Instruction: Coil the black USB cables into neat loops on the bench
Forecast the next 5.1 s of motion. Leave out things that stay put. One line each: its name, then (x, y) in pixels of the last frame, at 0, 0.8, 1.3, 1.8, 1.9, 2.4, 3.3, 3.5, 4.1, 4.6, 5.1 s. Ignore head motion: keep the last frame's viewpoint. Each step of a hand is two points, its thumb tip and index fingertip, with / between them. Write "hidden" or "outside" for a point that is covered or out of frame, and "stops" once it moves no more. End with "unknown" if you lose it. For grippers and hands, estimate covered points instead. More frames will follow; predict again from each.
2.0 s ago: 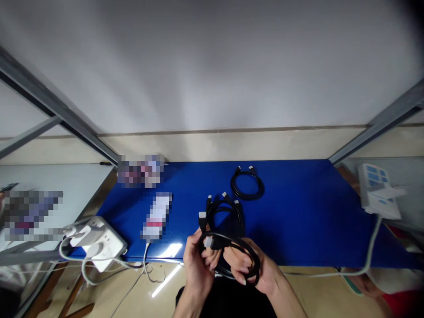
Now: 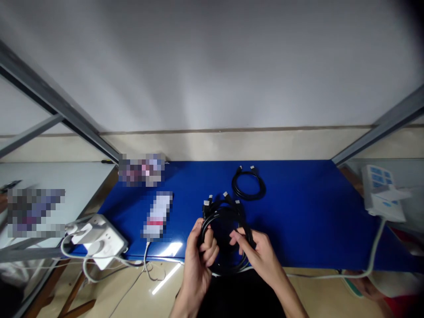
black USB cable: (226, 241) (223, 236) (220, 232) (217, 232) (218, 233) (219, 231) (226, 229) (223, 229) (220, 226) stops
left hand: (204, 222)/(201, 234) (202, 219)/(199, 234) (201, 218)/(200, 235) (199, 216)/(198, 231) (200, 217)/(199, 231) (205, 218)/(205, 227) (230, 241)/(224, 222) (228, 240)/(225, 225) (206, 229)/(205, 219) (207, 237)/(207, 225) (200, 237)/(204, 226)
right hand: (235, 233)/(231, 243) (240, 231)/(238, 221) (225, 256)/(218, 253) (223, 261)/(219, 258) (223, 261)/(218, 258) (225, 259)/(217, 259) (233, 254)/(228, 251) (227, 255)/(226, 253) (263, 244)/(262, 260) (259, 241)/(254, 239) (266, 242)/(258, 236)

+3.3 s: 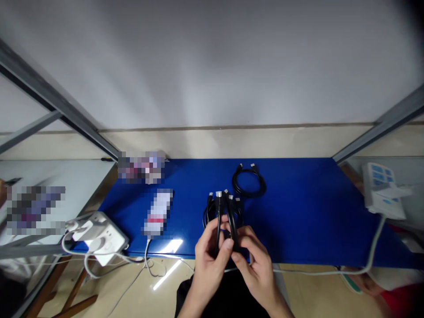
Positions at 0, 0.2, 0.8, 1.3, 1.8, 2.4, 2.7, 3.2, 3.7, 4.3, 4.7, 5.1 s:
left hand: (231, 238)/(224, 219) (229, 236)/(225, 222) (206, 226)/(206, 216) (208, 234)/(207, 222) (200, 234)/(204, 223) (227, 237)/(224, 225) (224, 237)/(224, 229) (229, 232)/(221, 239) (227, 227)/(231, 223) (219, 225)/(231, 229) (225, 226)/(233, 230) (225, 226)/(221, 224)
right hand: (233, 250)/(228, 248) (227, 251)/(226, 250) (263, 241)/(262, 256) (259, 238)/(254, 236) (266, 239)/(258, 233) (234, 257)/(224, 236) (233, 246)/(221, 237) (233, 248)/(226, 244) (236, 243)/(225, 237) (235, 247)/(221, 241) (235, 246)/(228, 237) (232, 250)/(222, 242)

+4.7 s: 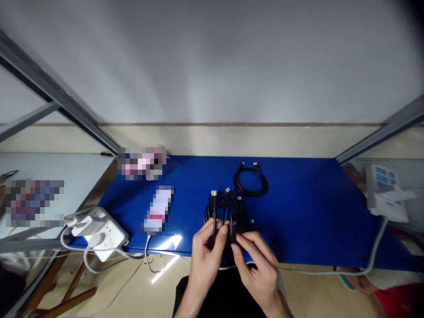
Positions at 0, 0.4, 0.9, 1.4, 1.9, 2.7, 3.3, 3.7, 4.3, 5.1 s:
black USB cable: (227, 223) (227, 225) (232, 226) (240, 232) (232, 228) (232, 226) (229, 226) (229, 225) (228, 224) (233, 225)
left hand: (227, 225)/(235, 230) (228, 226)/(223, 223) (220, 230)/(225, 220) (207, 233)/(213, 218) (206, 227)/(208, 214) (181, 222)/(189, 239) (167, 230)/(191, 209) (183, 225)/(196, 204) (186, 220)/(198, 215) (184, 224)/(193, 215)
right hand: (237, 246)/(231, 237) (234, 250)/(224, 242) (265, 221)/(258, 237) (302, 219)/(318, 239) (273, 232)/(257, 222) (276, 248)/(275, 230) (286, 264)/(283, 203) (254, 227)/(264, 200) (254, 229)/(262, 212) (291, 228)/(280, 202)

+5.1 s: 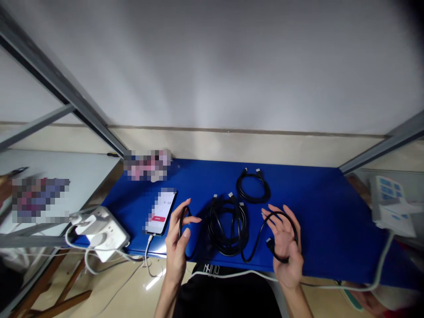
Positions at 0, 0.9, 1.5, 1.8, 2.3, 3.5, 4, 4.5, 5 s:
black USB cable: (235, 230) (237, 223) (243, 226) (240, 226) (235, 225) (235, 227) (235, 222) (252, 217) (264, 206)
left hand: (187, 227)/(196, 218) (161, 241)/(175, 210) (146, 227)/(163, 211) (169, 218)/(177, 202) (180, 218)/(185, 202) (175, 211)/(188, 199) (175, 214)/(187, 199) (156, 225)/(170, 200) (182, 200)/(191, 187)
right hand: (294, 236)/(283, 209) (290, 237)/(304, 212) (333, 240)/(323, 214) (297, 233)/(303, 210) (265, 231)/(282, 207) (294, 224)/(281, 209) (300, 226)/(285, 210) (361, 237)/(338, 204) (352, 223)/(346, 199)

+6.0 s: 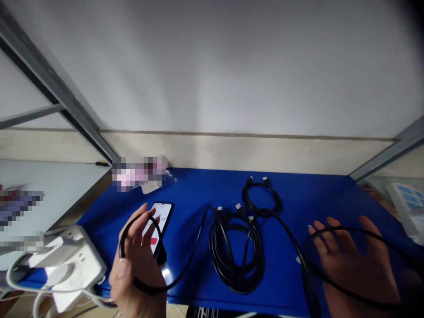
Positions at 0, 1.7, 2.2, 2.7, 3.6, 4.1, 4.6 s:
black USB cable: (250, 243) (246, 225) (269, 218) (259, 232) (246, 254) (246, 239) (253, 240)
left hand: (127, 252)/(148, 221) (168, 223)/(178, 209) (181, 216)/(187, 197) (158, 225)/(177, 194) (229, 236)/(234, 210) (217, 221)/(226, 206) (238, 216)/(241, 212)

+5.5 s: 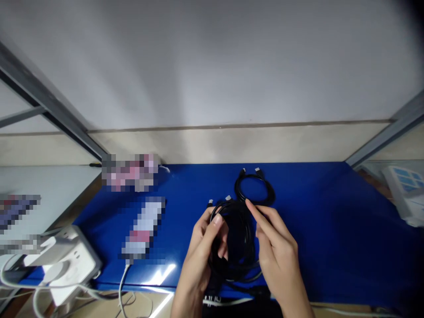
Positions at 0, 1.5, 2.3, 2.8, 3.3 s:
black USB cable: (237, 246) (237, 240) (231, 228) (235, 233) (236, 236)
left hand: (221, 211)/(225, 225) (204, 202)/(223, 219) (203, 213)/(213, 230) (214, 209)/(220, 204) (220, 211)/(222, 219)
right hand: (263, 224)/(247, 201) (255, 220)/(244, 212) (267, 217)/(252, 210) (264, 213)/(251, 203) (254, 219)/(249, 204)

